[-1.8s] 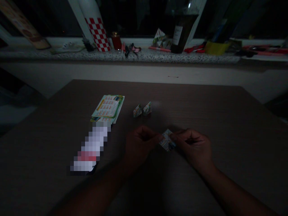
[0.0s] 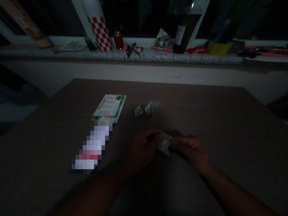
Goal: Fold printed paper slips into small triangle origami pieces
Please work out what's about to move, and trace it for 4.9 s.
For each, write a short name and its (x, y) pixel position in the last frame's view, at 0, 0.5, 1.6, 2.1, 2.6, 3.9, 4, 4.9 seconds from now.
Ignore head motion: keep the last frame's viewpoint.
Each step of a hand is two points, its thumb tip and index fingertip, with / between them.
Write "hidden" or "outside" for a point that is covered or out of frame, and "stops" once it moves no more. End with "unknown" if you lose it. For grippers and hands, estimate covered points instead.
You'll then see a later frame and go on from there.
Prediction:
folded printed paper slip: (166, 143) (168, 144) (173, 140) (174, 149) (168, 141) (167, 134) stops
left hand: (165, 135)/(165, 140) (167, 138)/(167, 141) (170, 140)/(169, 148) (169, 143)/(169, 147) (161, 144)/(161, 134) (163, 137)/(162, 139) (164, 136)/(163, 139) (165, 138)/(159, 136)
right hand: (171, 141)/(170, 152) (165, 146)/(169, 153) (173, 140)/(171, 147) (180, 147)/(165, 133) (173, 139)/(169, 130) (173, 135)/(176, 141) (173, 135)/(176, 141) (172, 137)/(176, 142)

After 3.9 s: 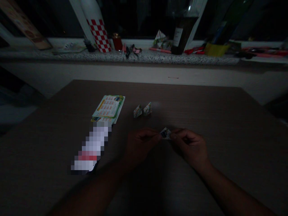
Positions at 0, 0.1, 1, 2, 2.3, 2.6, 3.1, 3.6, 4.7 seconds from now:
folded printed paper slip: (166, 134) (166, 134) (166, 135) (164, 135) (163, 136) (170, 141) (171, 140) (168, 137) (164, 131)
left hand: (162, 137)/(161, 139) (162, 136)/(161, 139) (163, 139)/(158, 137) (163, 130)/(163, 133) (163, 130)/(164, 135) (166, 135)/(164, 141) (167, 136)/(165, 143) (163, 134)/(161, 139) (159, 130)/(158, 136)
right hand: (171, 135)/(174, 141) (171, 135)/(174, 141) (170, 137)/(174, 142) (163, 137)/(165, 146) (170, 133)/(165, 147) (175, 129)/(172, 144) (172, 132)/(173, 148) (169, 138)/(175, 152) (165, 142)/(169, 152)

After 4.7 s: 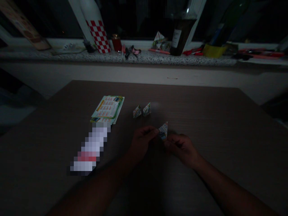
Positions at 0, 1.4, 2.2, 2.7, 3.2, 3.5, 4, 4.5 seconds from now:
folded printed paper slip: (163, 131) (170, 144) (172, 146) (171, 145) (163, 142) (162, 139) (170, 146) (172, 148)
left hand: (158, 130)/(158, 136) (165, 140)/(164, 146) (167, 141)/(166, 142) (168, 140)/(165, 138) (160, 137)/(160, 136) (158, 136)/(161, 138) (163, 148)/(165, 148) (164, 152)/(165, 154)
right hand: (164, 142)/(168, 152) (165, 145)/(167, 141) (168, 145)/(169, 141) (169, 143)/(169, 141) (168, 145)/(166, 135) (169, 143)/(167, 141) (171, 149)/(170, 148) (172, 150)/(172, 152)

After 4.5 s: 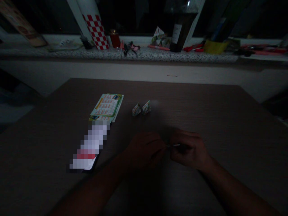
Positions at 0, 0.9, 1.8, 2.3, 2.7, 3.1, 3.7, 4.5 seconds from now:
folded printed paper slip: (171, 146) (168, 143) (168, 143) (162, 137) (163, 136) (164, 137) (167, 138) (172, 146)
left hand: (163, 150)/(164, 152) (160, 146)/(160, 146) (156, 143)/(156, 143) (161, 142)/(161, 134) (161, 139)/(164, 132) (162, 141)/(168, 132) (158, 132)/(161, 129) (168, 145)/(168, 143)
right hand: (171, 148)/(171, 150) (171, 147)/(171, 146) (171, 146)/(169, 145) (171, 142)/(167, 139) (168, 142)/(166, 136) (170, 139)/(167, 131) (171, 138)/(167, 134) (167, 143)/(171, 143)

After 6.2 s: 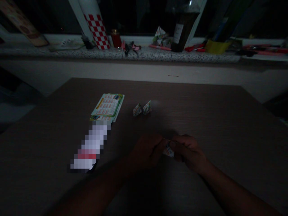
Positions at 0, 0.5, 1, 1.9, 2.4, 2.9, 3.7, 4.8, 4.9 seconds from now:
folded printed paper slip: (168, 149) (167, 151) (165, 154) (166, 148) (166, 142) (168, 140) (166, 144) (168, 147) (169, 146)
left hand: (166, 143)/(162, 154) (167, 141)/(166, 155) (167, 142)/(161, 155) (165, 137)/(161, 151) (164, 136)/(164, 144) (165, 141)/(165, 136) (165, 141)/(164, 143) (161, 142)/(160, 145) (160, 142)/(160, 144)
right hand: (170, 142)/(176, 155) (169, 147)/(171, 157) (167, 149)/(173, 162) (164, 148)/(170, 163) (166, 145)/(170, 154) (170, 137)/(171, 149) (169, 142)/(169, 144) (171, 139)/(171, 142) (174, 136)/(173, 140)

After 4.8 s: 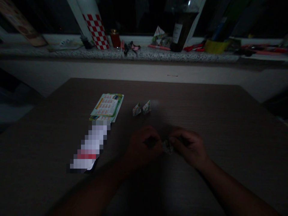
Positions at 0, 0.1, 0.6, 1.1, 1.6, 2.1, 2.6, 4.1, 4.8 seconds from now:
folded printed paper slip: (167, 147) (168, 145) (177, 140) (177, 143) (171, 153) (168, 142) (170, 145) (163, 142) (165, 145)
left hand: (161, 142)/(160, 144) (159, 141)/(159, 144) (171, 155)/(171, 156) (176, 158)/(173, 154) (173, 149)/(169, 155) (167, 140)/(165, 147) (169, 143)/(165, 151) (162, 143)/(165, 144) (166, 145)/(166, 146)
right hand: (170, 138)/(170, 142) (173, 135)/(173, 139) (182, 125)/(181, 130) (180, 127)/(179, 131) (170, 135)/(171, 135) (170, 141)/(176, 155) (171, 140)/(176, 157) (168, 145)/(166, 146) (168, 145)/(167, 148)

